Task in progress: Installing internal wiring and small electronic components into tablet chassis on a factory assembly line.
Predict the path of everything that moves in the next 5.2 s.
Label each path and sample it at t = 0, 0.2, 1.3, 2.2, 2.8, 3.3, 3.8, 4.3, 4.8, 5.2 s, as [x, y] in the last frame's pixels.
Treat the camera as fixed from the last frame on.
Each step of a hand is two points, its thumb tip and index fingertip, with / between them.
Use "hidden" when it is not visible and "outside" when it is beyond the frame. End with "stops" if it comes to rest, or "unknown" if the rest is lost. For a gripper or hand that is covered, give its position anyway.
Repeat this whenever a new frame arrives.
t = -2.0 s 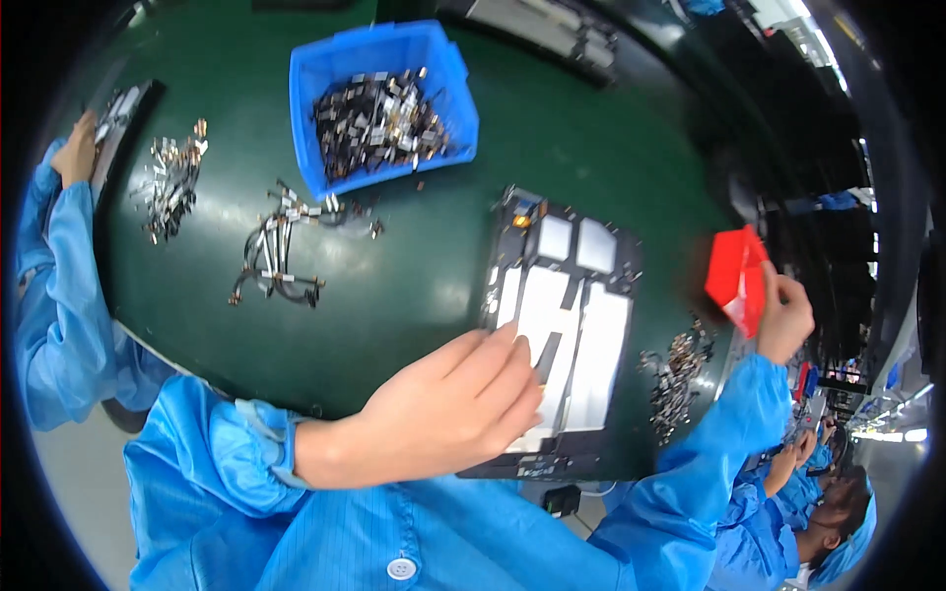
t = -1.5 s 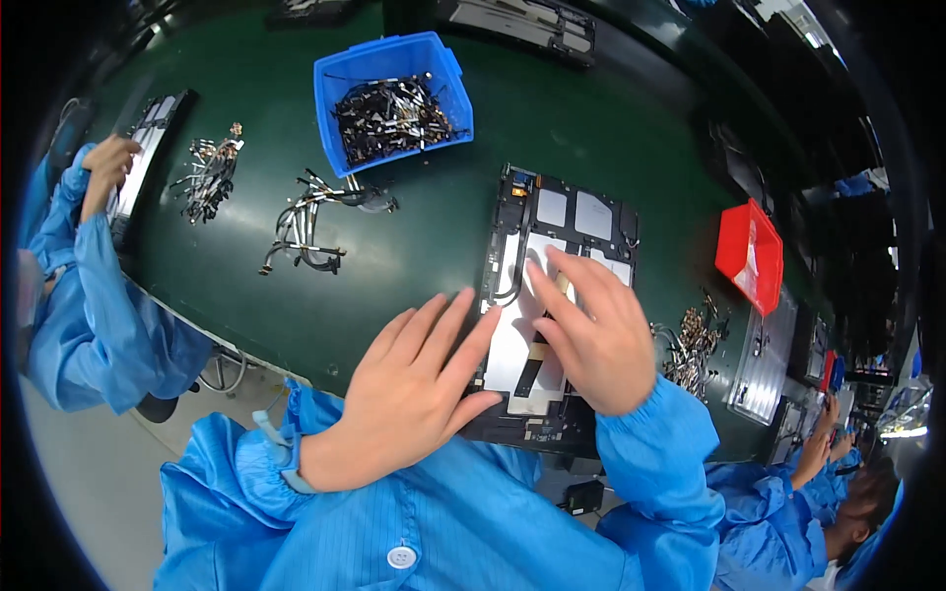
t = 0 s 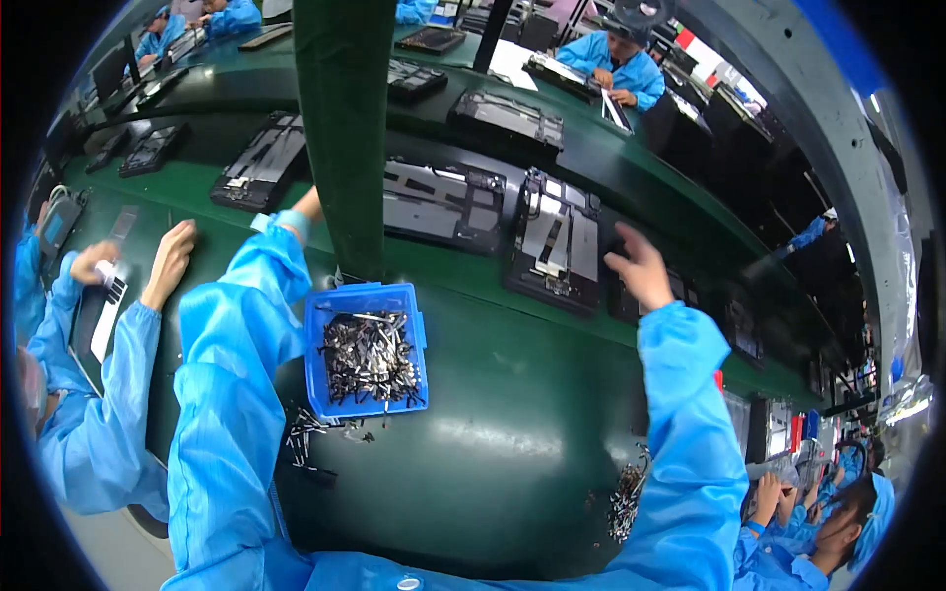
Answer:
open tablet chassis on black foam pad: [436, 202] [436, 202] [430, 504] [544, 452] stops
thin black flex cable: hidden hidden hidden hidden [324, 482] [322, 474] [439, 541] [555, 568] [571, 556] [569, 533]
left hand: [352, 192]/[357, 198] [295, 193]/[305, 198] outside/[324, 571] [344, 470]/[346, 464] [319, 511]/[308, 496] [307, 491]/[300, 477] [440, 567]/[433, 531] outside/[540, 569] [558, 582]/[564, 564] [527, 575]/[548, 553]
right hand: [605, 259]/[616, 225] [674, 279]/[676, 244] [507, 565]/[470, 548] [620, 478]/[623, 456] [358, 496]/[347, 479] [346, 466]/[346, 462] [437, 535]/[441, 515] [545, 573]/[548, 560] [563, 571]/[573, 561] [660, 499]/[665, 488]

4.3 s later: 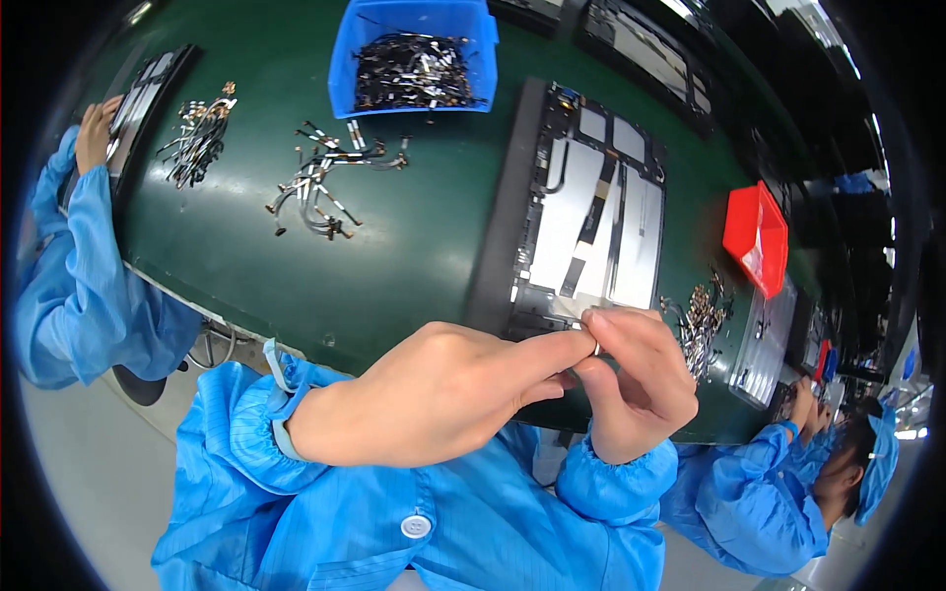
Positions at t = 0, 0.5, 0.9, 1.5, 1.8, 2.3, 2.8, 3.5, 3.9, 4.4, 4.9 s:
open tablet chassis on black foam pad: [588, 222] [588, 222] [588, 222] [588, 222] [588, 222] [588, 222] [588, 222] [588, 222] [588, 222] [588, 222] [569, 201]
thin black flex cable: [594, 343] [641, 323] [635, 288] [580, 266] [559, 244] [534, 150] [542, 144] [538, 149] [535, 151] [538, 142] [530, 145]
left hand: [538, 390]/[570, 341] [591, 383]/[603, 351] [545, 364]/[580, 331] [526, 321]/[547, 308] [525, 337]/[541, 303] [472, 227]/[497, 189] [483, 237]/[509, 210] [514, 244]/[529, 226] [516, 237]/[529, 228] [514, 249]/[529, 227] [517, 284]/[497, 181]
right hand: [575, 355]/[586, 319] [599, 367]/[619, 344] [724, 303]/[732, 285] [683, 271]/[686, 233] [583, 262]/[572, 232] [547, 197]/[547, 177] [561, 190]/[566, 166] [564, 162]/[563, 151] [561, 157]/[561, 144] [589, 191]/[563, 156] [635, 254]/[673, 197]

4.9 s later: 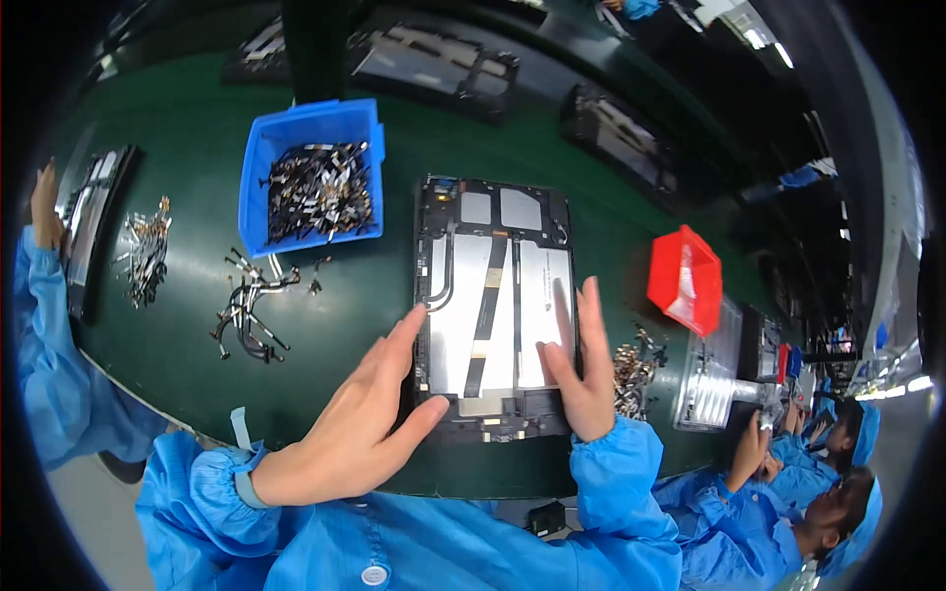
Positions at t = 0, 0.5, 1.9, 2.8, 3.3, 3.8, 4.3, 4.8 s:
open tablet chassis on black foam pad: [495, 307] [735, 204] [761, 260] hidden hidden hidden hidden hidden
open tablet chassis with silver battery: [433, 66] [435, 56] [467, 57] [571, 217] [543, 293] [512, 316] [500, 316] [500, 316]
open tablet chassis with silver battery: [618, 136] [618, 136] [608, 128] [428, 234] stops
left hand: [447, 408]/[422, 311] [421, 64]/[410, 51] outside [524, 283]/[489, 239] [434, 365]/[425, 312] [383, 376]/[388, 335] [312, 294]/[327, 273] [296, 275]/[301, 223]
right hand: [563, 347]/[600, 283] [763, 224]/[780, 209] [649, 130]/[648, 132] [712, 229]/[657, 203] [609, 284]/[616, 263] [588, 305]/[591, 279] [600, 323]/[607, 266] [362, 369]/[338, 320]

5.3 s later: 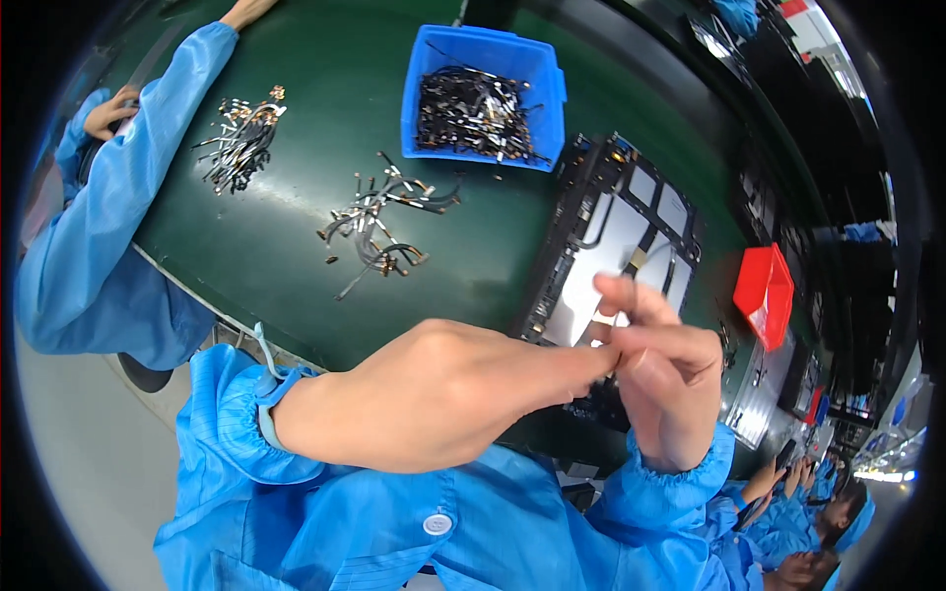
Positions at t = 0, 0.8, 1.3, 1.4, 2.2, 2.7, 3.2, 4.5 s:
thin black flex cable: [618, 340] [597, 367] [612, 358] [618, 344] [591, 253] [593, 257] [597, 245] [590, 227]
left hand: [551, 395]/[594, 360] [568, 383]/[591, 361] [570, 376]/[586, 353] [567, 379]/[583, 356] [528, 280]/[532, 244] [545, 279]/[548, 253] [567, 303]/[560, 282] [558, 315]/[565, 277]
right hand: [614, 364]/[616, 320] [783, 298]/[782, 292] [724, 322]/[738, 292] [654, 345]/[653, 312] [585, 262]/[590, 236] [586, 265]/[598, 222] [611, 236]/[609, 223] [658, 249]/[663, 199]

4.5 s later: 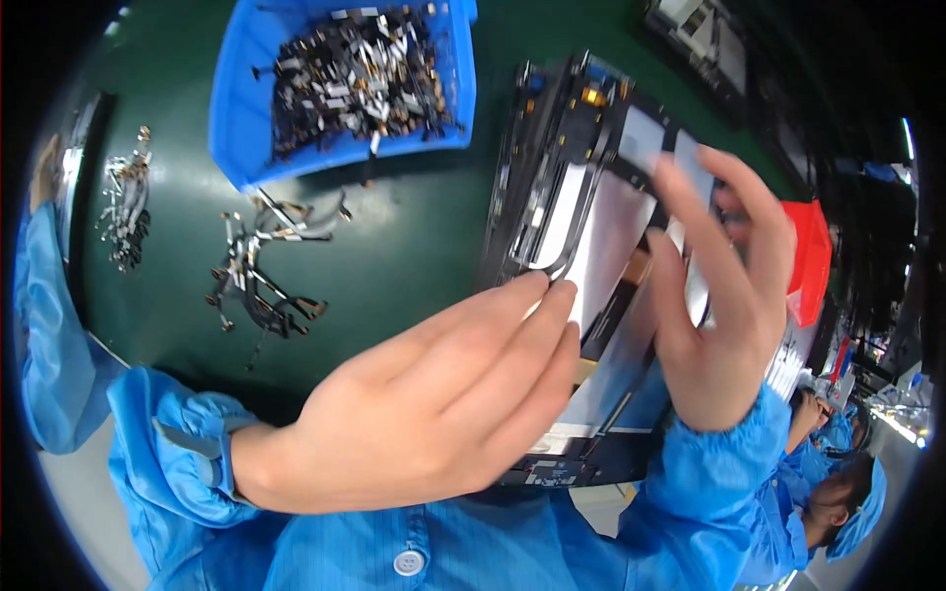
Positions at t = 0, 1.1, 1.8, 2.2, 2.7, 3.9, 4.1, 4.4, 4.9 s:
open tablet chassis with silver battery: [621, 273] outside outside stops
thin black flex cable: hidden [196, 308] [202, 414] outside [637, 546] [665, 515] [652, 539] [544, 544] [552, 446]
left hand: [530, 384]/[539, 330] [274, 344]/[271, 308] [285, 336]/[274, 321] [433, 505]/[454, 457] [566, 523]/[591, 492] [602, 492]/[625, 474] [570, 493]/[589, 483] [499, 474]/[512, 460] [494, 453]/[515, 424]
right hand: [686, 253]/[698, 180] outside [461, 484]/[435, 428] [518, 499]/[558, 458] [589, 494]/[635, 465] [619, 465]/[644, 462] [803, 374]/[802, 361] [810, 286]/[819, 272] [574, 365]/[554, 334]

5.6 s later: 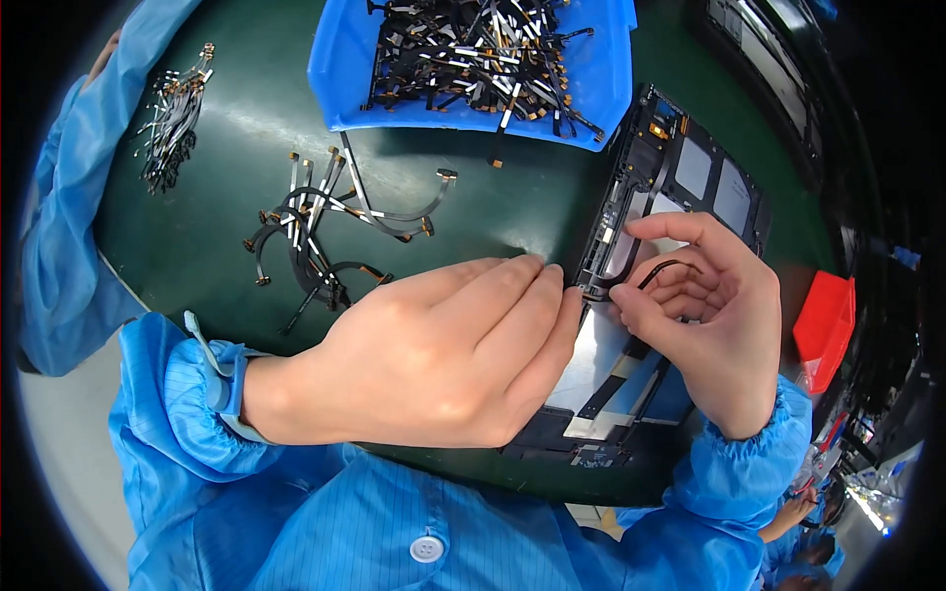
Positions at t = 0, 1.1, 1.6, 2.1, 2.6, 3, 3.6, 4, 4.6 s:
open tablet chassis with silver battery: [658, 288] [658, 288] [658, 288] [658, 288] [710, 307] [783, 338] [764, 343] [718, 141] hidden
open tablet chassis on black foam pad: [769, 74] [769, 74] [769, 74] [769, 74] [769, 74] [656, 5] [669, 12] outside [738, 64]
thin black flex cable: [636, 285] [632, 245] [628, 242] [635, 246] [834, 336] [834, 336] [834, 336] hidden hidden
left hand: [516, 336]/[559, 293] [565, 355]/[595, 328] [567, 343]/[592, 323] [550, 351]/[592, 316] [610, 446]/[629, 295] outside outside unknown
right hand: [624, 299]/[635, 231] [652, 241]/[648, 218] [647, 231]/[661, 172] [650, 254]/[657, 211] [749, 374]/[812, 308] [816, 407]/[866, 366] [805, 404]/[837, 353] [782, 176]/[792, 149] [821, 169]/[829, 184]

